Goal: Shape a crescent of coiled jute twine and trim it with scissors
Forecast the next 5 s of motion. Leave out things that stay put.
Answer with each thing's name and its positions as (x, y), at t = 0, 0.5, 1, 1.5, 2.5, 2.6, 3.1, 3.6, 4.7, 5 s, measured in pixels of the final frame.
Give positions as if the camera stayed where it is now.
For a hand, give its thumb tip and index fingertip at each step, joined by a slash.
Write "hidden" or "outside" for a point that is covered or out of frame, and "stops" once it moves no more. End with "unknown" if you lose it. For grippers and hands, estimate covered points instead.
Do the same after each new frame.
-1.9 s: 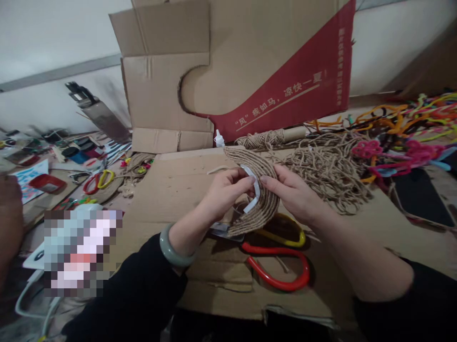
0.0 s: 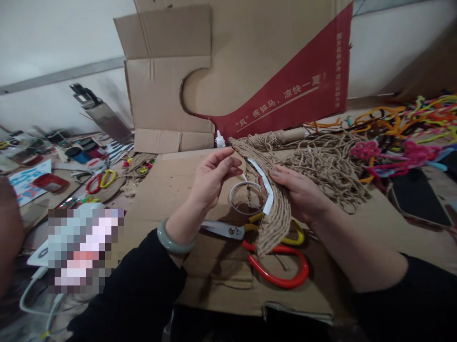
jute twine crescent with white tape strip: (276, 190) (269, 194) (268, 196) (269, 195) (267, 197) (267, 197) (269, 196) (267, 194) (264, 192) (264, 191)
left hand: (235, 157)/(232, 153) (243, 167)/(239, 151) (231, 156)/(233, 165) (229, 156)/(232, 166) (222, 151)/(229, 165) (220, 150)/(229, 165) (237, 159)/(238, 175) (239, 163)/(241, 175) (253, 181)/(250, 192) (252, 183)/(251, 187)
right hand: (262, 174)/(259, 171) (256, 181)/(253, 181) (256, 179)/(250, 173) stops

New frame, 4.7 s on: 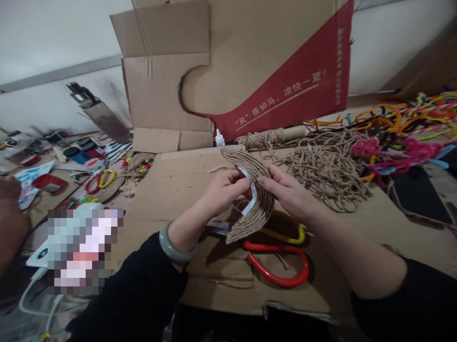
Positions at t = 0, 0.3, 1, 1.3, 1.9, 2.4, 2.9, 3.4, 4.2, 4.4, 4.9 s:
jute twine crescent with white tape strip: (264, 191) (264, 190) (267, 187) (262, 176) (257, 168) (255, 166) (252, 155) (252, 156) (254, 155) (255, 153) (256, 147)
left hand: (254, 180)/(251, 191) (252, 182)/(251, 187) (258, 189)/(258, 190) (255, 184)/(255, 183) (257, 183)/(255, 187) (256, 183)/(255, 186) (255, 183)/(251, 187) (256, 182)/(253, 187) (257, 187)/(251, 190) (258, 187)/(252, 189) (252, 174)/(248, 177)
right hand: (254, 178)/(248, 172) (256, 179)/(249, 172) (258, 178)/(250, 171) (258, 177)/(250, 167) (259, 178)/(250, 166) (257, 178)/(247, 166) (260, 176)/(250, 160) (258, 177)/(250, 162) (259, 175)/(251, 159) (260, 175)/(252, 158) (264, 170)/(255, 156)

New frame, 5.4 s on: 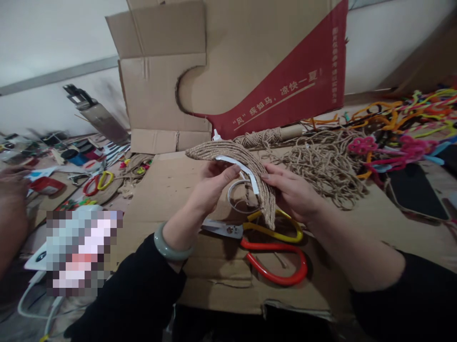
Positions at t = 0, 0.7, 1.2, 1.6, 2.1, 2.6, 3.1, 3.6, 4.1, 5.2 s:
jute twine crescent with white tape strip: (245, 158) (252, 178) (259, 179) (261, 177) (257, 168) (255, 167) stops
left hand: (242, 166)/(237, 160) (248, 178)/(250, 167) (250, 177)/(248, 177) (249, 177)/(247, 179) (245, 180)/(248, 181) (242, 179)/(244, 180) stops
right hand: (255, 176)/(245, 168) (251, 178)/(249, 170) (251, 185)/(248, 174) (252, 181)/(249, 174) (246, 186)/(246, 172) (243, 187)/(243, 177) (246, 187)/(244, 181) stops

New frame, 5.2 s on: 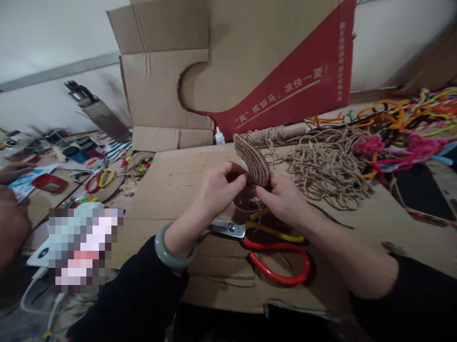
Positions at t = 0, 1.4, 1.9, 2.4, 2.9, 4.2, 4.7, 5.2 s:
left hand: (243, 177)/(245, 177) (242, 178)/(246, 178) (245, 177)/(247, 179) (241, 178)/(246, 178) (242, 178)/(246, 179) (244, 177)/(248, 175) (245, 186)/(248, 187) (246, 187)/(248, 189)

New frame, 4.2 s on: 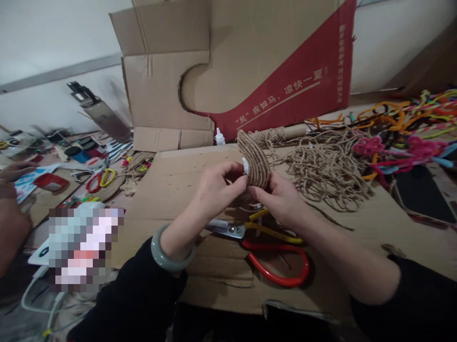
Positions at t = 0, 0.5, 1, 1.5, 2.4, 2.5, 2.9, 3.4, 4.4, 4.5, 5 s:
left hand: (243, 178)/(247, 175) (245, 186)/(248, 188) (246, 187)/(248, 190) (243, 183)/(246, 180) (243, 183)/(245, 186) (242, 183)/(244, 186) (240, 185)/(243, 187) (239, 184)/(242, 188) (241, 184)/(244, 188) (241, 185)/(245, 188) (245, 187)/(248, 191)
right hand: (245, 189)/(242, 176) (253, 184)/(252, 180) (253, 185)/(252, 185) (252, 183)/(248, 179) (253, 184)/(250, 179) stops

